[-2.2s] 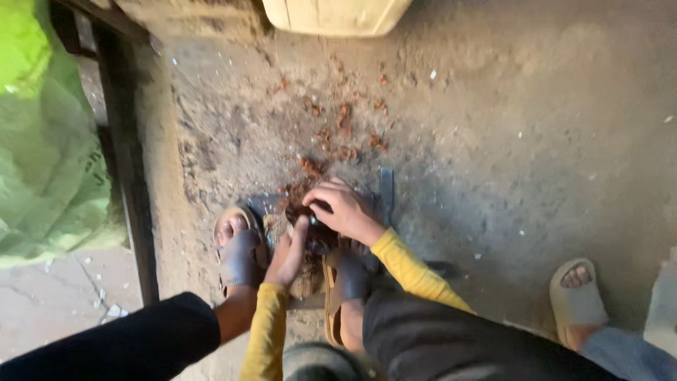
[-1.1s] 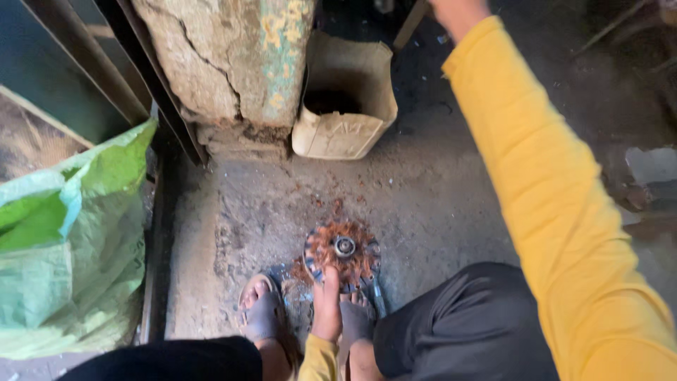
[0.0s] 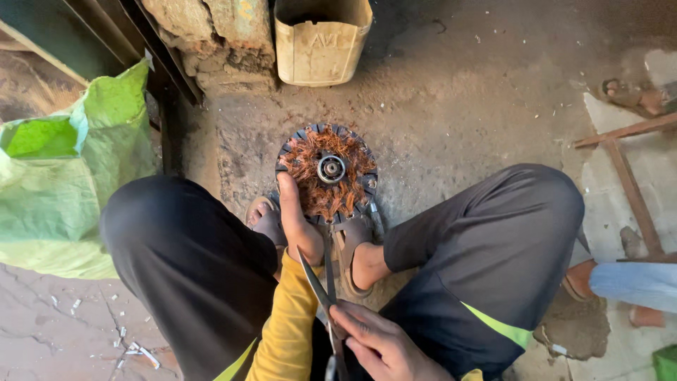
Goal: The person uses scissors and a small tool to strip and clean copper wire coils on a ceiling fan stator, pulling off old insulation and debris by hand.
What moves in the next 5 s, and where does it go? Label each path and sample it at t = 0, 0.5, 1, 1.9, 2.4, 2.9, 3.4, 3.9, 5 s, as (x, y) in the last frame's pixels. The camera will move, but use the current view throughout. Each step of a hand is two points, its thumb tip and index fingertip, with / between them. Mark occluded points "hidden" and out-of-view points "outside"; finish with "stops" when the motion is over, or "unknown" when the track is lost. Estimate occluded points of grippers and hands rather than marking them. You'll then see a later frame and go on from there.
round fan stator with copper coils: (327, 174) (323, 167) (316, 159) (341, 173) (331, 170) (335, 164) (309, 162) (331, 173) (323, 176)
large metal scissors with black handles: (331, 315) (376, 275) (371, 256) (388, 223) (375, 220) (379, 214) (370, 235) (364, 240) (390, 213)
left hand: (282, 176)/(310, 150) (280, 177)/(298, 156) (287, 190)/(282, 165) (332, 178)/(326, 158) (320, 179)/(311, 162) (293, 160)/(315, 146) (268, 157)/(284, 150) (308, 165)/(307, 166) (292, 155)/(301, 163)
right hand: (350, 340)/(338, 307) (380, 260)/(367, 258) (362, 225)/(352, 224) (366, 209)/(380, 212) (377, 178)/(374, 180) (373, 185)/(377, 189) (350, 212)/(344, 206) (350, 208)/(354, 210) (368, 197)/(373, 198)

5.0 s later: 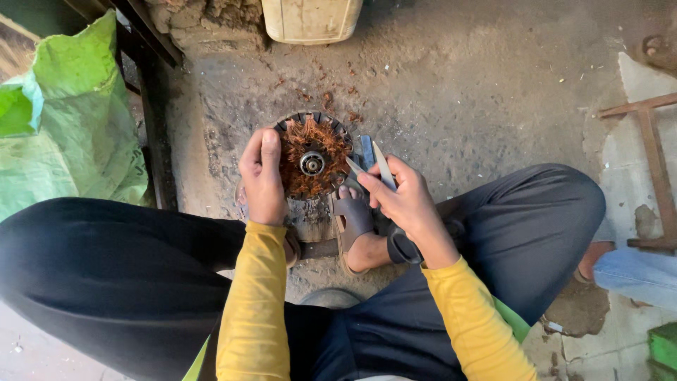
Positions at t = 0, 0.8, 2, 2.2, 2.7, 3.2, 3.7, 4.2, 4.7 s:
round fan stator with copper coils: (310, 157) (311, 158) (317, 162) (323, 168) (335, 181) (341, 194) (331, 175) (306, 146) (301, 131)
large metal scissors with black handles: (388, 197) (416, 170) (411, 162) (446, 142) (446, 137) (425, 145) (413, 161) (389, 173) (373, 167)
left hand: (271, 134)/(284, 142) (279, 132)/(294, 131) (301, 139)/(303, 143) (300, 143)/(301, 147) (327, 158)/(323, 155) (344, 173)/(336, 171) (322, 148)/(317, 151) (262, 139)/(275, 136) (231, 127)/(276, 104)
right hand: (363, 178)/(368, 179) (363, 172)/(373, 173) (361, 169)/(376, 153) (391, 155)/(407, 142) (389, 164)/(403, 146) (382, 182)/(393, 162) (360, 181)/(374, 163) (372, 146)/(367, 141) (359, 137)/(354, 133)

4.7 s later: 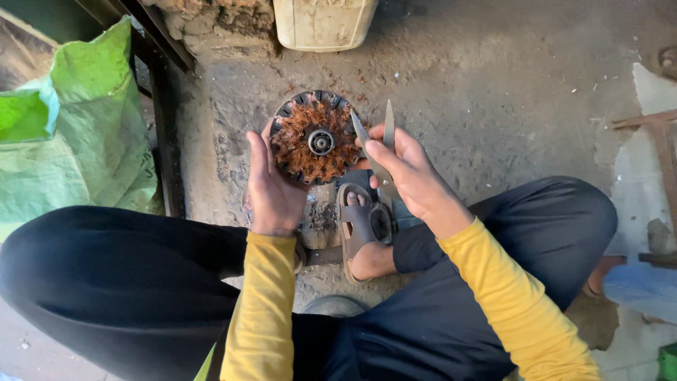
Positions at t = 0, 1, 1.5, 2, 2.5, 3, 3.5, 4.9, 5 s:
round fan stator with copper coils: (314, 138) (299, 143) (306, 150) (294, 116) (333, 126) (326, 152) (288, 136) (298, 133) (296, 132)
large metal scissors with black handles: (385, 175) (375, 207) (357, 195) (353, 149) (386, 142) (392, 171) (382, 225) (370, 209) (369, 214)
left hand: (246, 133)/(290, 111) (242, 132)/(271, 115) (270, 148)/(270, 134) (273, 83)/(290, 75) (271, 65)/(301, 58) (282, 126)/(318, 119) (233, 128)/(252, 109) (244, 125)/(261, 109) (243, 126)/(260, 109)
right hand: (372, 144)/(366, 140) (349, 187)/(346, 182) (342, 187)/(346, 184) (339, 142)/(342, 141) (376, 128)/(373, 131) (375, 141)/(372, 139) (359, 191)/(353, 182) (347, 180)/(351, 186) (343, 185)/(348, 190)

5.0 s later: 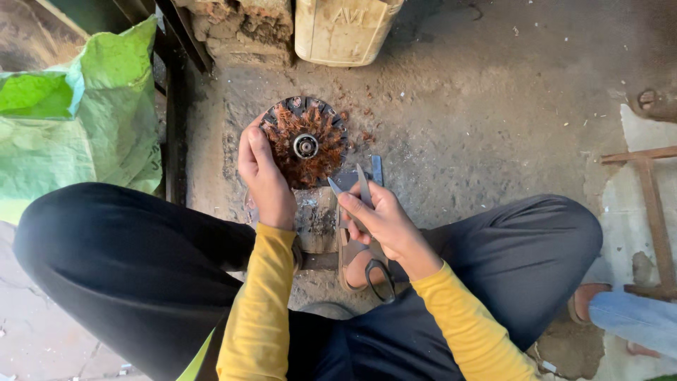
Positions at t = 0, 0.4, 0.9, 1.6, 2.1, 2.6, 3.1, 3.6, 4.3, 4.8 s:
round fan stator with copper coils: (304, 143) (316, 145) (330, 154) (323, 143) (303, 150) (315, 151) (310, 153) (319, 159) (327, 161) (309, 151)
large metal scissors with black handles: (367, 229) (359, 218) (353, 247) (373, 203) (373, 235) (370, 233) (368, 229) (366, 226) (369, 223) (359, 245)
left hand: (254, 132)/(272, 118) (268, 137)/(284, 120) (297, 152)/(299, 130) (269, 144)/(292, 128) (256, 138)/(276, 126) (269, 140)/(288, 120) (260, 140)/(281, 129) (273, 146)/(291, 131) (297, 145)/(301, 134) (268, 144)/(280, 132)
right hand: (344, 198)/(348, 204) (337, 194)/(341, 198) (340, 195)/(340, 203) (374, 164)/(371, 163) (347, 205)/(346, 206) (344, 200)/(346, 203) (343, 203)/(348, 207) (342, 196)/(349, 203) (356, 187)/(359, 195) (336, 208)/(341, 212)

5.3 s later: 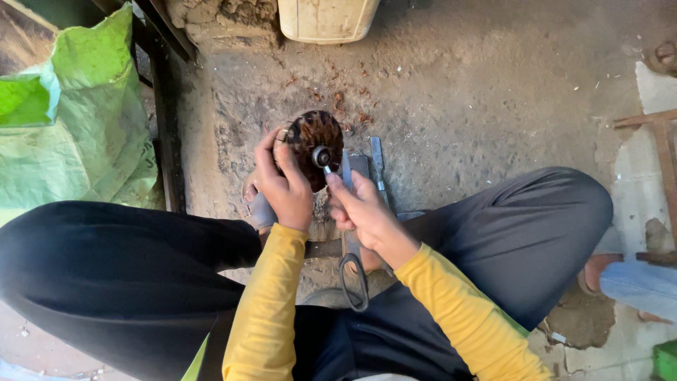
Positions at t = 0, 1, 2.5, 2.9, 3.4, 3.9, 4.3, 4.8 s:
round fan stator with copper coils: (311, 150) (316, 147) (319, 145) (331, 148) (312, 141) (317, 138) (348, 140) (300, 146)
large metal scissors with black handles: (347, 228) (353, 217) (347, 233) (364, 222) (353, 237) (364, 198) (401, 175) (396, 202)
left hand: (276, 147)/(278, 134) (278, 152)/(281, 138) (283, 146)/(299, 145) (299, 146)/(305, 135) (265, 142)/(288, 128) (255, 139)/(298, 118) (275, 130)/(311, 129) (240, 122)/(283, 111)
right hand: (331, 176)/(334, 185) (337, 169)/(343, 180) (336, 182)/(338, 191) (355, 169)/(356, 180) (331, 191)/(333, 200) (353, 163)/(351, 165) (390, 147)/(389, 146) (372, 171)/(371, 174)

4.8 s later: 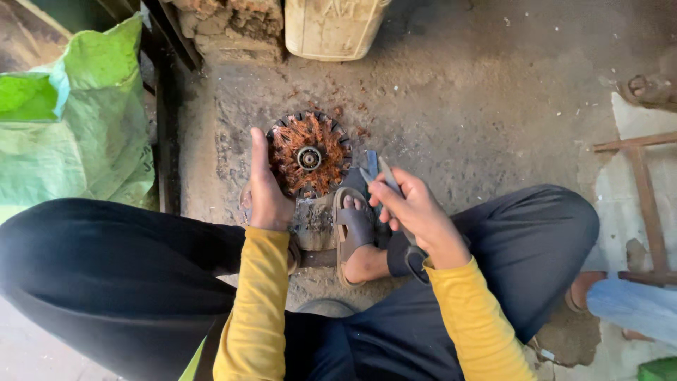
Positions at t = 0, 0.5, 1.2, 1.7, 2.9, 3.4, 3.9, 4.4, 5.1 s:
round fan stator with copper coils: (308, 155) (311, 157) (312, 155) (315, 154) (335, 153) (300, 160) (278, 167) (279, 159) (293, 150)
large metal scissors with black handles: (397, 212) (388, 217) (383, 216) (378, 216) hidden (364, 249) (347, 257) (356, 250) (348, 245)
left hand: (253, 129)/(293, 122) (260, 132)/(293, 129) (265, 137)/(292, 135) (267, 135)/(294, 135) (304, 125)/(315, 124) (290, 131)/(296, 122) (301, 146)/(298, 131) (302, 144)/(307, 121) (310, 136)/(315, 112)
right hand: (375, 182)/(374, 185) (353, 190)/(355, 195) (356, 185)/(359, 191) (340, 191)/(346, 196) (364, 154)/(330, 148) (357, 177)/(343, 189) (344, 220)/(331, 225) (348, 220)/(347, 210) (330, 219)/(321, 214)

